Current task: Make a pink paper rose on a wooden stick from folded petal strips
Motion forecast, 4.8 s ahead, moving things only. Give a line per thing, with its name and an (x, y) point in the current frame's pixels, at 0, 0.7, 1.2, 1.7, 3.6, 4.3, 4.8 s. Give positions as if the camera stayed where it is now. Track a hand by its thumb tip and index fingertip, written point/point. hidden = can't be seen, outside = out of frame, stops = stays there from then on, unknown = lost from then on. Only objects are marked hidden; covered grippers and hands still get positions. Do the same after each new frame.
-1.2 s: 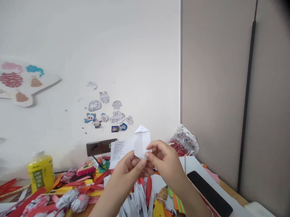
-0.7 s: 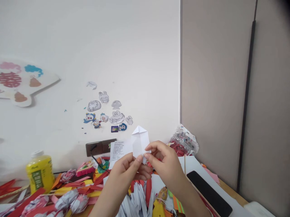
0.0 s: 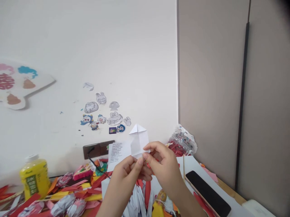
white folded paper petal strip: (139, 142) (142, 141) (146, 157) (138, 162) (132, 164) (130, 168) (134, 170)
left hand: (146, 156)/(145, 170) (142, 157)/(139, 175) (137, 166)/(133, 180) (130, 155)/(133, 152) (133, 159)/(129, 164) unknown
right hand: (146, 154)/(143, 151) (145, 154)/(144, 149) (155, 145)/(154, 139) (147, 152)/(145, 155) unknown

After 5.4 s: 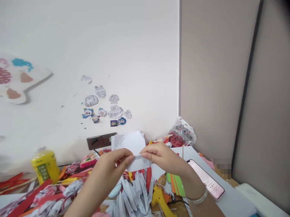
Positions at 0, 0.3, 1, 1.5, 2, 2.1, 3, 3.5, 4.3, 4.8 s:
white folded paper petal strip: (138, 162) (140, 165) (139, 162) (136, 153) (136, 144) (137, 145) (135, 153) (139, 151) (141, 158) (139, 157)
left hand: (133, 156)/(133, 165) (139, 158)/(135, 170) (133, 159)/(134, 169) (136, 148)/(132, 154) (134, 143)/(133, 143) (128, 142)/(128, 140) (132, 143)/(133, 152) (135, 148)/(135, 150) (140, 152)/(140, 160) (136, 151)/(132, 162)
right hand: (141, 155)/(140, 163) (142, 157)/(146, 168) (145, 150)/(143, 157) (141, 148)/(138, 145) (143, 151)/(138, 150) (145, 153)/(141, 153) (146, 149)/(141, 150) (142, 150)/(140, 155) (141, 155)/(142, 162) (144, 153)/(136, 157)

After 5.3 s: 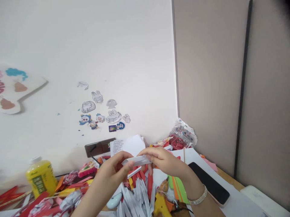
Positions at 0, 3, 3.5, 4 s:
white folded paper petal strip: (137, 160) outside stops
right hand: (146, 156)/(136, 158) outside outside outside

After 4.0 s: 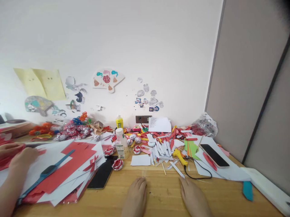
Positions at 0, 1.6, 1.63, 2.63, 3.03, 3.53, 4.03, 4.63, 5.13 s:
bunch of red and white petal strips: (92, 165) (93, 157) (93, 155) (158, 159) (157, 160) (160, 162) (159, 157) (160, 155) (156, 156)
left hand: (142, 188)/(148, 183) (91, 153)/(90, 157) (92, 152)/(92, 156) (157, 155)/(156, 158) (155, 154)/(155, 157) (157, 160)/(158, 163) (157, 157)/(158, 160) (157, 158)/(159, 157) (155, 151)/(154, 153)

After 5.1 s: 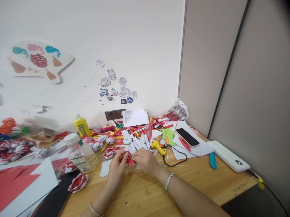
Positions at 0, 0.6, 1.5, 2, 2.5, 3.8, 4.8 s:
bunch of red and white petal strips: (130, 159) (132, 157) (131, 159) (131, 158) (130, 160) (133, 177) (131, 173)
left hand: (129, 153)/(129, 154) (130, 156)/(128, 155) (134, 158)/(134, 160) (132, 158)/(132, 156) (133, 158)/(132, 159) (138, 170)/(134, 171) (134, 166)/(132, 170)
right hand: (134, 159)/(133, 162) (138, 152)/(138, 151) (138, 155)/(131, 155) (136, 155)/(133, 155) (136, 157)/(134, 156) (135, 171)/(138, 169) (136, 164)/(136, 167)

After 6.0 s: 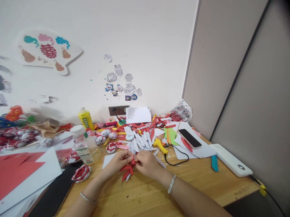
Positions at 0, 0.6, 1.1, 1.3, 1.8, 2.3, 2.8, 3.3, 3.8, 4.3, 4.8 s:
bunch of red and white petal strips: (129, 169) (127, 168) (127, 171) (127, 169) (130, 158) (131, 153) (131, 150) (150, 133) hidden hidden hidden
left hand: (136, 157)/(133, 161) (134, 156)/(131, 160) (134, 159)/(132, 163) (133, 157)/(131, 161) (132, 151)/(130, 153) (128, 147)/(128, 148) (122, 145)/(126, 144) (122, 144)/(127, 146) (123, 145)/(126, 148) (122, 145)/(125, 150) (120, 145)/(124, 149)
right hand: (137, 162)/(136, 165) (133, 165)/(134, 168) (132, 167)/(133, 170) (134, 165)/(133, 167) (136, 157)/(135, 159) (136, 156)/(136, 147) (140, 151)/(137, 148) (155, 136)/(153, 133) (175, 128)/(176, 131) (171, 129)/(172, 129) (160, 135)/(157, 132)

